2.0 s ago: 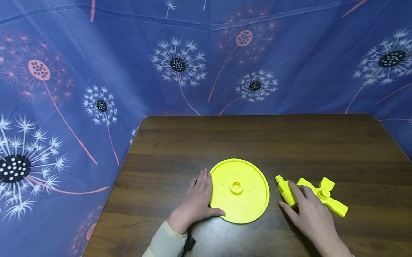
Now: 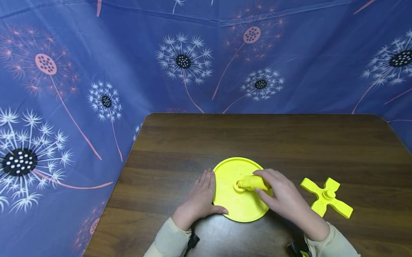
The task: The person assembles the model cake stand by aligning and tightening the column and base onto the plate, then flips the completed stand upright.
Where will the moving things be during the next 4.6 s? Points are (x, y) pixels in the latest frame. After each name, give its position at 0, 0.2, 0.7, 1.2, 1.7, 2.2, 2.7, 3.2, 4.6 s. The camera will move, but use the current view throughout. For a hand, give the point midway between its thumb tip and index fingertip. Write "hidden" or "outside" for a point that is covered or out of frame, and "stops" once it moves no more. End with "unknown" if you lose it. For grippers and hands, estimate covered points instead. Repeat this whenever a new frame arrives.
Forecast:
yellow cylindrical column: (252, 183) (249, 183) (242, 181) stops
right hand: (260, 184) (257, 183) (248, 179) (243, 180) (243, 181) (244, 183) (244, 176) stops

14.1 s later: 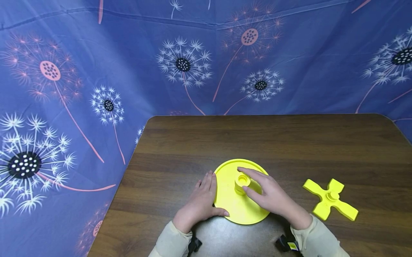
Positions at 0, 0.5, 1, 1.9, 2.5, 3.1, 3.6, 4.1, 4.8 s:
right hand: (244, 180) (245, 181) (246, 182) (245, 182) (246, 182) (284, 180) (351, 202) (353, 214) (354, 200)

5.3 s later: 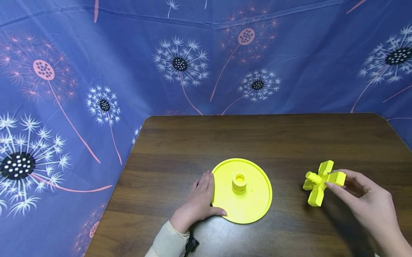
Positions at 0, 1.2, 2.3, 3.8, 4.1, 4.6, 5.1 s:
yellow cross-shaped base: (321, 182) (265, 174) (242, 173) (241, 177) stops
right hand: (338, 181) (268, 171) (233, 187) (262, 168) (266, 177) (262, 192) (256, 200)

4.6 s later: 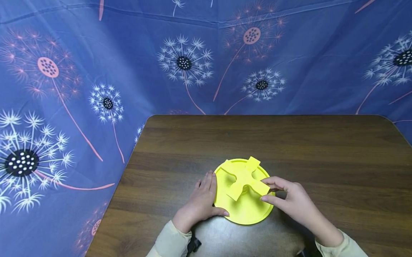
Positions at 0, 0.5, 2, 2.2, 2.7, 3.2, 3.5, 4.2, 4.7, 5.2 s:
right hand: (266, 193) (260, 201) (271, 177) (272, 182) (267, 198) (258, 205) (255, 207) (276, 186) (274, 180) (274, 189)

